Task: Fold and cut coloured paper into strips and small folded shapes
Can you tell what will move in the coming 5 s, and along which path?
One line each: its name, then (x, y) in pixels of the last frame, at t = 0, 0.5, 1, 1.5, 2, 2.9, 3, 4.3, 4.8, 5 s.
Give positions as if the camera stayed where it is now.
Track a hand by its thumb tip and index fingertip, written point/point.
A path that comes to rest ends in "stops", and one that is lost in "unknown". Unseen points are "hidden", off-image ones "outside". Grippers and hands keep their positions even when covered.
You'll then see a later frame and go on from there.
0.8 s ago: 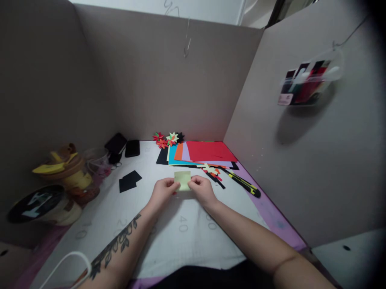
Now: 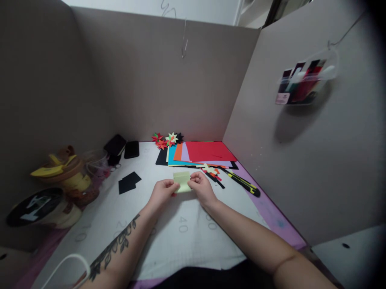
left hand: (181, 184)/(179, 188) (172, 176)/(170, 179) (176, 179)/(170, 176) (186, 188)/(174, 181) (186, 188)/(178, 177) (181, 189)/(178, 187) (182, 188)/(178, 186) (180, 185)/(176, 180) (179, 186)/(175, 183) (180, 187)/(177, 185)
right hand: (189, 182)/(192, 179) (190, 184)/(193, 186) (189, 185)/(192, 187) (192, 179)/(195, 183) (190, 180)/(193, 185) (186, 183)/(188, 183) (183, 186)/(184, 184) (187, 184)/(190, 181) (189, 182)/(192, 176) (189, 181)/(192, 181)

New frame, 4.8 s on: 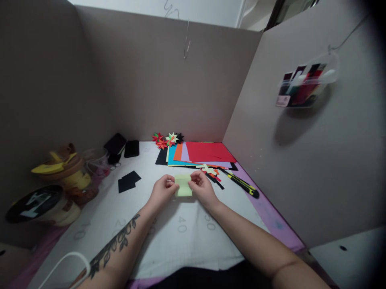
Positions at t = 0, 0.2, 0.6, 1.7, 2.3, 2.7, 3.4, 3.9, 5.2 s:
right hand: (189, 182)/(192, 176) (189, 181)/(191, 181) (187, 184)/(191, 186) (187, 184)/(192, 187) (187, 184)/(188, 181) (188, 183)/(190, 186) (188, 183)/(191, 186) (189, 183)/(194, 179) (188, 184)/(193, 180)

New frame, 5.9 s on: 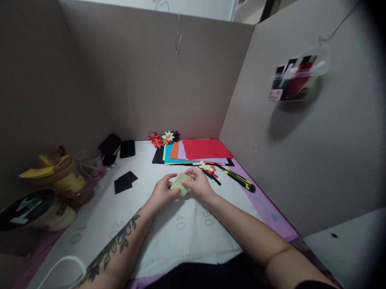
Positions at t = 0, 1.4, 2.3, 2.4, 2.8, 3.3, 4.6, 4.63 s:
pale yellow-green paper: (180, 184) (182, 180) (183, 177) (183, 177) (180, 190) (182, 188) (184, 194) (184, 194)
left hand: (178, 190)/(177, 176) (175, 179)/(174, 179) (176, 180)/(177, 176) (178, 183)/(176, 175) (178, 182)/(176, 177) (179, 183)/(177, 185) stops
right hand: (184, 183)/(186, 175) (186, 179)/(191, 175) (187, 178)/(193, 174) (188, 177)/(194, 172) (183, 186)/(184, 175) (184, 181)/(188, 174) (188, 181)/(188, 183) (188, 181)/(188, 183)

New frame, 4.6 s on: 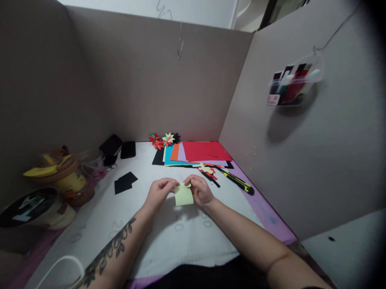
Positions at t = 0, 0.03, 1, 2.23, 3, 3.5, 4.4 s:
pale yellow-green paper: (184, 195) (183, 195) (178, 192) (170, 184) (173, 189) (174, 188) (170, 190)
black and yellow utility knife: (237, 181) (237, 181) (237, 181) (229, 173) (206, 167) (199, 173) (196, 185)
left hand: (176, 183)/(179, 186) (177, 183)/(179, 186) (175, 183)/(169, 183) (164, 177)/(163, 180) (169, 190)/(173, 191) (169, 195)/(171, 192) (167, 182)/(170, 181)
right hand: (188, 182)/(187, 184) (187, 183)/(187, 184) (186, 183)/(187, 186) (225, 174)/(225, 171) (208, 173)/(206, 167) (201, 179)/(198, 172) (200, 187)/(196, 184)

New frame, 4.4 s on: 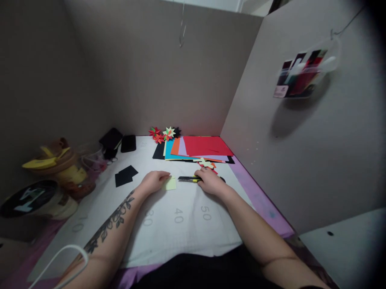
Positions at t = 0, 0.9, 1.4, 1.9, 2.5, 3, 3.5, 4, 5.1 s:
black and yellow utility knife: (197, 180) (196, 183) (196, 183) (196, 183) (194, 185) (188, 187) (192, 187) (196, 183) (192, 187)
left hand: (167, 177)/(170, 176) (169, 195)/(172, 177) (169, 193)/(171, 177) (169, 193)/(171, 177) (169, 189)/(172, 178) (165, 186)/(174, 181) (170, 183)/(173, 182) stops
right hand: (201, 182)/(196, 179) (199, 185)/(195, 182) (200, 185)/(195, 182) (200, 185)/(195, 183) (197, 186)/(192, 184) (191, 188)/(187, 186) (194, 188)/(189, 185) (200, 186)/(196, 183) (194, 189)/(189, 186)

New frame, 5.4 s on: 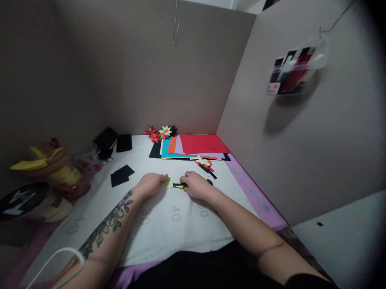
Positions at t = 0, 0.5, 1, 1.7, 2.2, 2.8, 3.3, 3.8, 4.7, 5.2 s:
black and yellow utility knife: (184, 185) (185, 188) (180, 191) (172, 196) (192, 183) (191, 184) (191, 184) (191, 184) (182, 188) (187, 185)
right hand: (186, 187)/(182, 185) (187, 189)/(183, 188) (184, 192)/(182, 191) (178, 198)/(175, 197) (197, 186)/(193, 182) (196, 186)/(192, 183) (196, 187)/(192, 183) (197, 186)/(192, 183) (186, 191)/(182, 188) (191, 189)/(186, 185)

